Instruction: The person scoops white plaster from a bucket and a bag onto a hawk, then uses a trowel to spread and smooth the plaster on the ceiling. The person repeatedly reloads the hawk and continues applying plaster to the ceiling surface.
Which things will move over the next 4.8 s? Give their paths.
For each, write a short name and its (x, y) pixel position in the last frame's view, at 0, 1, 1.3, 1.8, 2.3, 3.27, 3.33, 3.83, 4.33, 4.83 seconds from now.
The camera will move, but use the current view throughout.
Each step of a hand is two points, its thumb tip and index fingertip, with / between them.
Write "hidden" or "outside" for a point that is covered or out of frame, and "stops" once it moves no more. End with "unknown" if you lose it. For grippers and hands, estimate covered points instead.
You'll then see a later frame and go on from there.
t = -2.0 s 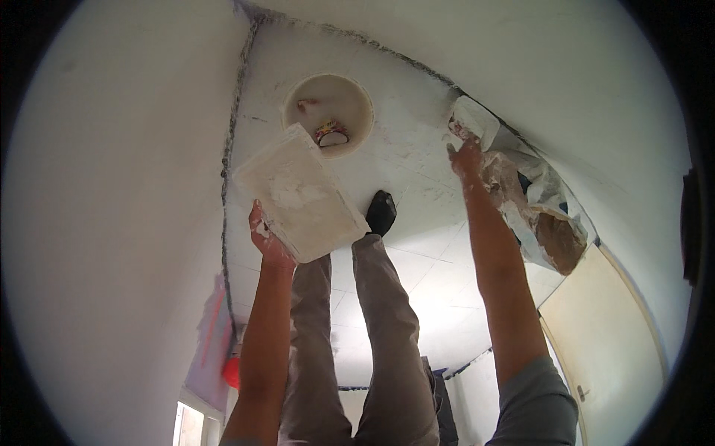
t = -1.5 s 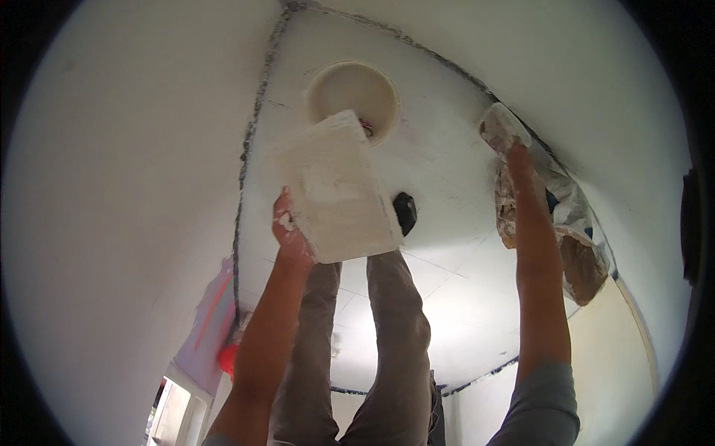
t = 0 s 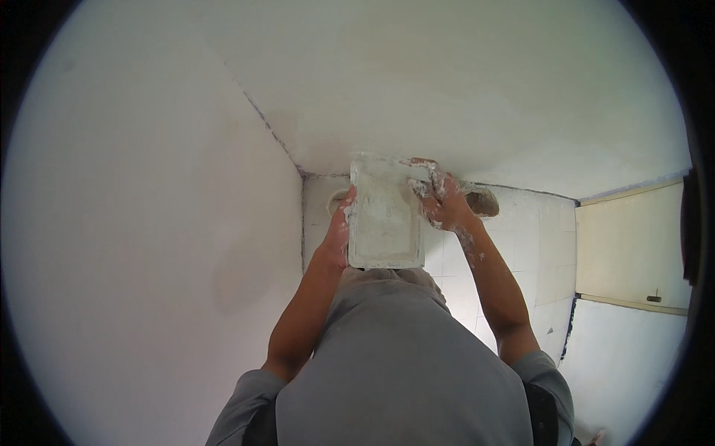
white rectangular plaster tray: (385, 214) (385, 202) (385, 203) (380, 193) (389, 197) stops
flat plaster-covered scraper: (404, 176) (413, 158) (408, 178) (382, 224) (399, 189) (396, 151) (396, 154) (406, 143) (390, 150) (407, 159)
left hand: (349, 186)/(384, 189) (351, 173)/(383, 173) (348, 173)/(380, 173) (346, 172)/(385, 171) (349, 172)/(386, 172) (353, 169)/(383, 168) (355, 173)/(385, 171) (357, 168)/(385, 165) (356, 170)/(385, 169) (350, 170)/(382, 167)
right hand: (417, 194)/(414, 166) (431, 191)/(433, 168) (429, 203)/(438, 170) (417, 235)/(403, 211) (418, 196)/(401, 173) (416, 176)/(421, 148) (417, 175)/(422, 145) (423, 174)/(428, 147) (406, 172)/(409, 143) (428, 190)/(429, 159)

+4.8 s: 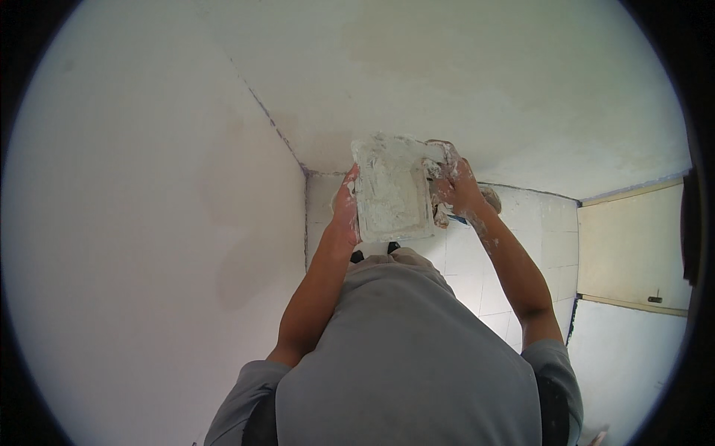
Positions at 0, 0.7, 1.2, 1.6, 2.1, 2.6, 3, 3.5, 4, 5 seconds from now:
white rectangular plaster tray: (392, 192) (391, 188) (391, 193) (389, 188) (388, 188) (376, 174) (373, 175) (380, 167) (375, 169) (387, 171)
flat plaster-covered scraper: (411, 154) (409, 171) (393, 167) (401, 156) (415, 143) (430, 171) (425, 180) (388, 212) (410, 165) (402, 151)
left hand: (356, 163)/(387, 161) (357, 163)/(391, 165) (357, 164)/(389, 164) (354, 164)/(388, 162) (352, 165)/(388, 158) (346, 167)/(383, 157) (350, 171)/(385, 159) (344, 166)/(380, 155) (338, 154)/(379, 148) (349, 150)/(390, 146)
right hand: (431, 184)/(432, 154) (420, 184)/(425, 151) (407, 179)/(406, 146) (423, 182)/(426, 143) (432, 176)/(450, 149) (436, 194)/(456, 171) (424, 194)/(435, 177) (408, 222)/(397, 217) (424, 184)/(412, 159) (422, 166)/(410, 141)

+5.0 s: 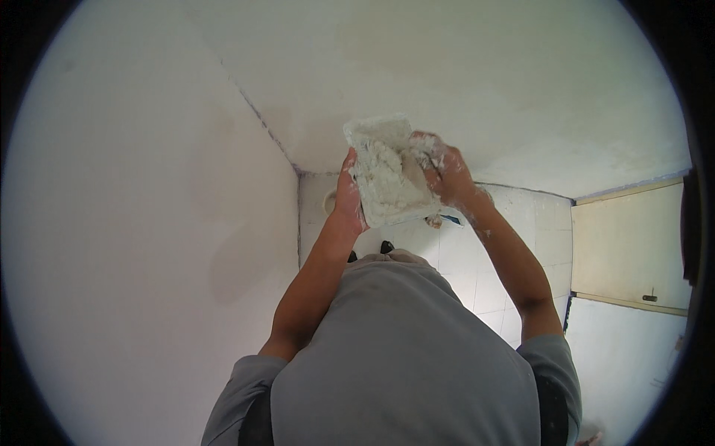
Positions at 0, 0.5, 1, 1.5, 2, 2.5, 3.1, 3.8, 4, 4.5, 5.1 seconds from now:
white rectangular plaster tray: (389, 169) (391, 169) (381, 164) (383, 160) (379, 158) (377, 157) (396, 171) (404, 174) (397, 172) (382, 158) (376, 162)
flat plaster-covered scraper: (404, 149) (395, 159) (422, 183) (418, 214) (459, 146) (472, 157) (393, 126) (406, 135) (428, 158) (457, 140) (413, 148)
left hand: (350, 147)/(391, 144) (352, 148)/(393, 145) (345, 148)/(383, 144) (343, 151)/(375, 140) (343, 152)/(377, 141) (334, 155)/(364, 137) (354, 151)/(396, 140) (361, 155)/(401, 144) (358, 156)/(397, 145) (344, 155)/(379, 136) (342, 153)/(384, 132)
right hand: (424, 165)/(413, 139) (418, 175)/(404, 149) (443, 206)/(431, 178) (444, 226)/(437, 219) (468, 178)/(473, 154) (482, 164)/(479, 147) (422, 143)/(407, 113) (443, 149)/(424, 120) (470, 174)/(462, 138) (474, 171)/(479, 132) (427, 180)/(431, 137)

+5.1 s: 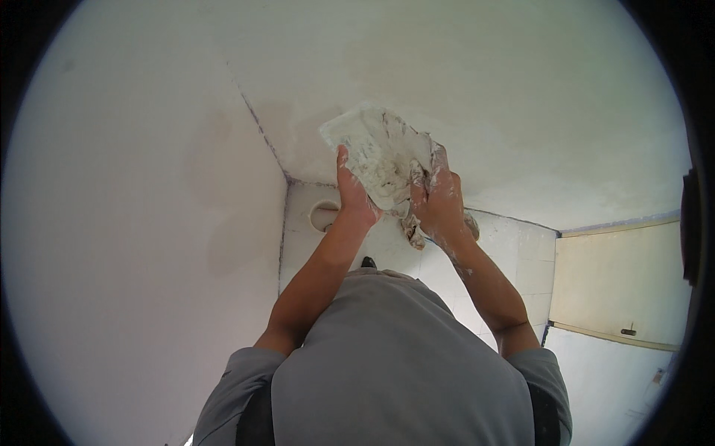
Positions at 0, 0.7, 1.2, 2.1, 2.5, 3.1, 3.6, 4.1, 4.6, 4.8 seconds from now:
white rectangular plaster tray: (371, 158) (398, 160) (401, 157) (416, 171) (404, 156) (413, 170) (414, 173) (416, 171) stops
flat plaster-covered scraper: (407, 147) (406, 156) (418, 189) (445, 116) (468, 146) (414, 120) (405, 137) (412, 126) (416, 131) (411, 141)
left hand: (340, 144)/(382, 132) (370, 132)/(405, 136) (371, 136)/(404, 137) (385, 137)/(415, 143) (373, 135)/(403, 136) (379, 137)/(414, 141) (379, 142)/(415, 143) (384, 137)/(416, 144) (381, 137)/(409, 140) (386, 136)/(415, 140)
right hand: (416, 178)/(424, 139) (429, 173)/(414, 153) (449, 193)/(440, 170) (462, 141)/(465, 112) (477, 169)/(491, 143) (434, 133)/(431, 104) (431, 153)/(419, 115) (439, 142)/(431, 115) (450, 144)/(437, 123) (447, 156)/(437, 130)

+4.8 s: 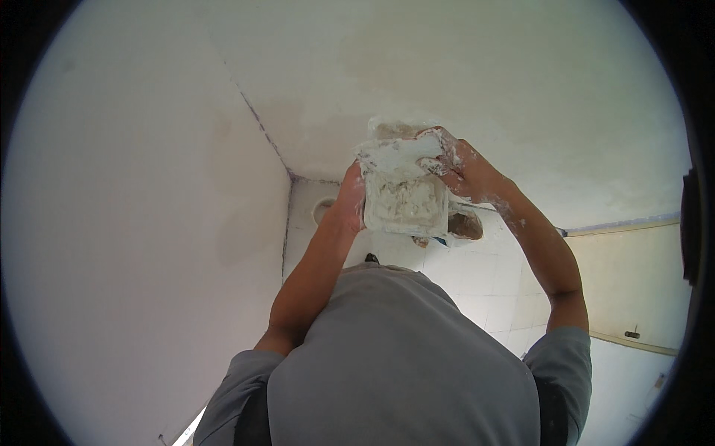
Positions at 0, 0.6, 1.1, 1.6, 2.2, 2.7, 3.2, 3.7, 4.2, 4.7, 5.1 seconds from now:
white rectangular plaster tray: (407, 183) (409, 178) (398, 178) (385, 172) (385, 167) (381, 158) (385, 172) (394, 174) (397, 171) (401, 177) (397, 181)
flat plaster-covered scraper: (400, 155) (403, 143) (428, 143) (439, 165) (386, 207) (393, 192) (394, 160) (401, 159) (440, 123) (423, 128) (401, 138)
left hand: (374, 151)/(405, 153) (376, 147)/(405, 150) (365, 153)/(399, 152) (357, 155)/(396, 148) (353, 154)/(390, 146) (349, 150)/(388, 145) (355, 151)/(390, 151) (361, 151)/(396, 151) (363, 154)/(397, 149) (372, 151)/(409, 150) (370, 152)/(405, 151)
right hand: (437, 171)/(427, 143) (428, 162)/(423, 136) (451, 166)/(448, 139) (443, 193)/(466, 169) (414, 221)/(400, 205) (430, 210)/(411, 192) (417, 167)/(409, 144) (430, 174)/(418, 148) (442, 155)/(458, 128) (428, 160)/(438, 137) (414, 161)/(425, 130)

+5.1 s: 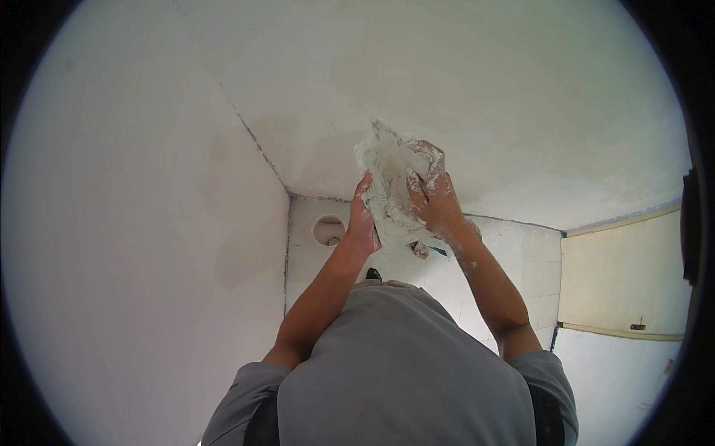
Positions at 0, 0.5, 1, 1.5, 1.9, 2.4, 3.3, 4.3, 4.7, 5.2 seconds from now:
white rectangular plaster tray: (395, 198) (406, 201) (400, 200) (396, 200) (397, 195) (396, 191) (389, 190) (379, 198) (371, 209) (379, 214)
flat plaster-covered scraper: (398, 158) (398, 173) (406, 197) (391, 163) (418, 174) (426, 173) (401, 221) (388, 202) (424, 197) (398, 226)
left hand: (368, 173)/(402, 170) (367, 174)/(405, 173) (363, 173)/(403, 173) (363, 177)/(399, 175) (359, 175)/(398, 172) (360, 174)/(396, 169) (355, 177)/(393, 176) (344, 184)/(381, 184) (339, 190)/(375, 189) (344, 190)/(378, 195)
right hand: (411, 179)/(421, 149) (417, 192)/(410, 165) (432, 202)/(423, 175) (424, 186)/(411, 153) (442, 191)/(432, 170) (442, 197)/(442, 170) (422, 230)/(411, 207) (418, 235)/(394, 224) (434, 220)/(439, 196) (410, 242)/(405, 220)

